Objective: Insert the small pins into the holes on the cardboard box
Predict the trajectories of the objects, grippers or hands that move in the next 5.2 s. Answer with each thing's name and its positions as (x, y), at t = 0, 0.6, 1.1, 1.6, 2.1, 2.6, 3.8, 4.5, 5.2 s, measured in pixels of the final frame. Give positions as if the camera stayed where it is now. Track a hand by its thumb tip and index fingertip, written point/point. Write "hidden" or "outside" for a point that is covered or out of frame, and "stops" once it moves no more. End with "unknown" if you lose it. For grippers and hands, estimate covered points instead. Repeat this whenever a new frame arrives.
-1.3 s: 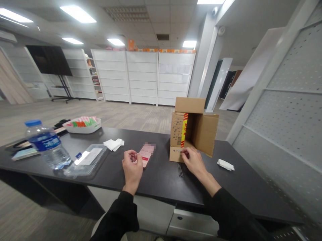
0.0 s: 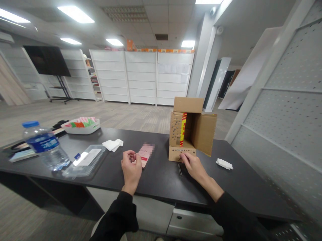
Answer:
small dark metal pin: (180, 157) (186, 149) (183, 150) hidden hidden hidden hidden hidden hidden
small dark metal pin: (179, 170) (179, 170) (179, 170) (179, 170) (179, 164) (180, 159) (188, 149) (185, 150) hidden
right hand: (182, 155)/(180, 160) (189, 145)/(186, 148) (185, 149)/(183, 150) (182, 165)/(178, 163) (181, 176)/(176, 169) (182, 158)/(180, 164) (193, 146)/(189, 148) (186, 149)/(184, 150) (188, 155)/(185, 152)

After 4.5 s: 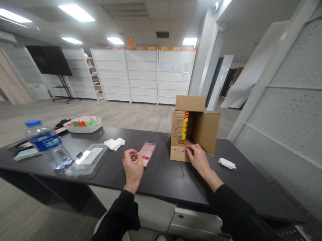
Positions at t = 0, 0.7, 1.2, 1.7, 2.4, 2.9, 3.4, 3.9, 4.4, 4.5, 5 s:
small dark metal pin: (183, 171) (183, 171) (183, 171) (183, 171) (183, 171) (184, 162) (193, 151) (190, 149) hidden hidden hidden
left hand: (138, 154)/(135, 153) (138, 154)/(136, 153) (148, 158)/(145, 151) (151, 160)/(150, 151) (150, 157)/(146, 151) (149, 155)/(143, 150) (148, 155)/(144, 151) (148, 155)/(145, 152) (153, 160)/(153, 158) (154, 162)/(155, 160) (153, 160)/(154, 162)
right hand: (187, 149)/(186, 150) (190, 154)/(187, 151) (189, 159)/(185, 156) (188, 161)/(184, 159) (184, 175)/(179, 169) (186, 163)/(182, 164) (197, 151)/(193, 150) (193, 149)/(190, 149) (187, 154)/(184, 155) (185, 156)/(182, 157) (189, 157)/(185, 158)

